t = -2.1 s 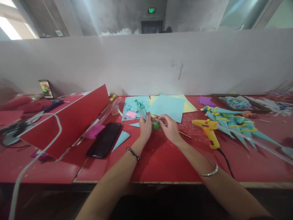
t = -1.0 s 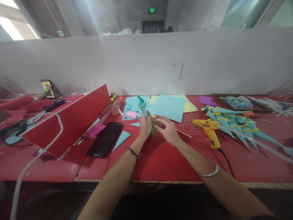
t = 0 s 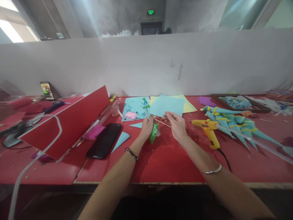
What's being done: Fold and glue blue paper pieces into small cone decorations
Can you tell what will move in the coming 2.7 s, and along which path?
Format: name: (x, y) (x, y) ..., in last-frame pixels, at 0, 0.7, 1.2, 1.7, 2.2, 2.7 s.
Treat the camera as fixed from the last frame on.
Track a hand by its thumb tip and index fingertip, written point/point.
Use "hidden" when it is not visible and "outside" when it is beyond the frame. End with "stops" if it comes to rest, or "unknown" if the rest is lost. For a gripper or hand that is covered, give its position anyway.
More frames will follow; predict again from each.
blue paper cone with green trim: (146, 109) (144, 110) (142, 111) stops
left hand: (153, 115)/(154, 123) (152, 114)/(152, 121) (150, 114)/(151, 120) stops
right hand: (167, 114)/(165, 113) (158, 122)/(156, 119) (158, 122)/(155, 123) (154, 125)/(154, 123) (158, 120)/(156, 119) (158, 120)/(159, 119)

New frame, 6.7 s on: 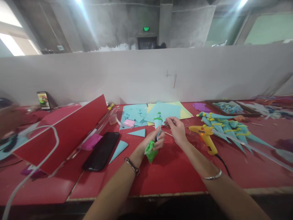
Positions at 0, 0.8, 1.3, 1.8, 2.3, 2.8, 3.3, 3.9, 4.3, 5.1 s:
blue paper cone with green trim: (158, 124) (165, 129) (165, 126) (168, 127) (165, 126) (159, 125) stops
bag of green clay: (151, 152) (156, 152) (156, 153) (158, 154) (158, 154) (153, 151) stops
left hand: (161, 127)/(160, 139) (171, 134)/(168, 137) (169, 133)/(167, 138) (171, 134)/(167, 141) (169, 130)/(168, 140) (162, 126)/(165, 135) (163, 127)/(165, 136) stops
right hand: (167, 119)/(167, 121) (163, 122)/(164, 124) (169, 118)/(169, 122) (172, 117)/(172, 122) (168, 119)/(168, 121) (169, 119)/(168, 117) (164, 123)/(161, 121) (165, 121)/(164, 118) (165, 121)/(163, 118) (164, 122)/(161, 117)

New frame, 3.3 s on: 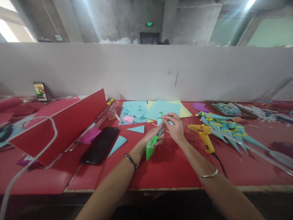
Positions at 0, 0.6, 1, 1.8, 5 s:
blue paper cone with green trim: (160, 122) (161, 122) (161, 121) (161, 121) (162, 116)

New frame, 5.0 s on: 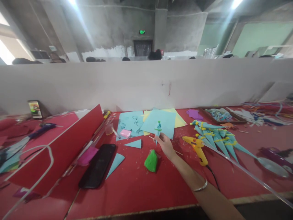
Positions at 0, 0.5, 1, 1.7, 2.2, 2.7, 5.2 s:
blue paper cone with green trim: (158, 131) (158, 131) (169, 147) (190, 175) (232, 165) (220, 139) hidden

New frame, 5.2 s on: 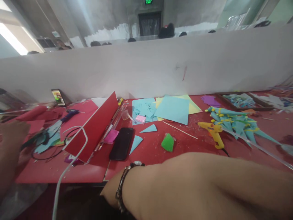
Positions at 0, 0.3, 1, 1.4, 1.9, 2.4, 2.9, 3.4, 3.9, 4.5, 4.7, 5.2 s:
bag of green clay: (168, 142) (164, 139) (155, 133) (145, 134) stops
large blue paper sheet: (173, 109) (173, 109) (173, 105) (174, 138) (176, 157) (174, 151) (180, 152) (178, 152) (178, 151) stops

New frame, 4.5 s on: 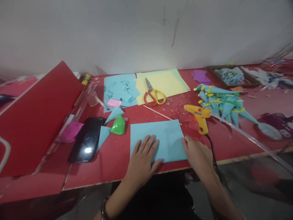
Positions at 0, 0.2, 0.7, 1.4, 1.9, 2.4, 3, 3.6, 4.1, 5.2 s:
left hand: (161, 159)/(159, 141) (161, 159)/(160, 141) (162, 157)/(160, 141) (163, 156)/(160, 140) (149, 158)/(149, 142) (134, 161)/(137, 146) (133, 163)/(137, 145) (132, 163)/(136, 145) (132, 163)/(136, 145) (141, 159)/(143, 159)
right hand: (184, 140)/(186, 144) (184, 139)/(186, 144) (184, 139)/(187, 144) (184, 138)/(186, 142) (184, 138)/(187, 143) (184, 139)/(187, 142) (161, 162)/(153, 150) (160, 180)/(154, 164) (186, 173)/(179, 160) (163, 152)/(165, 155)

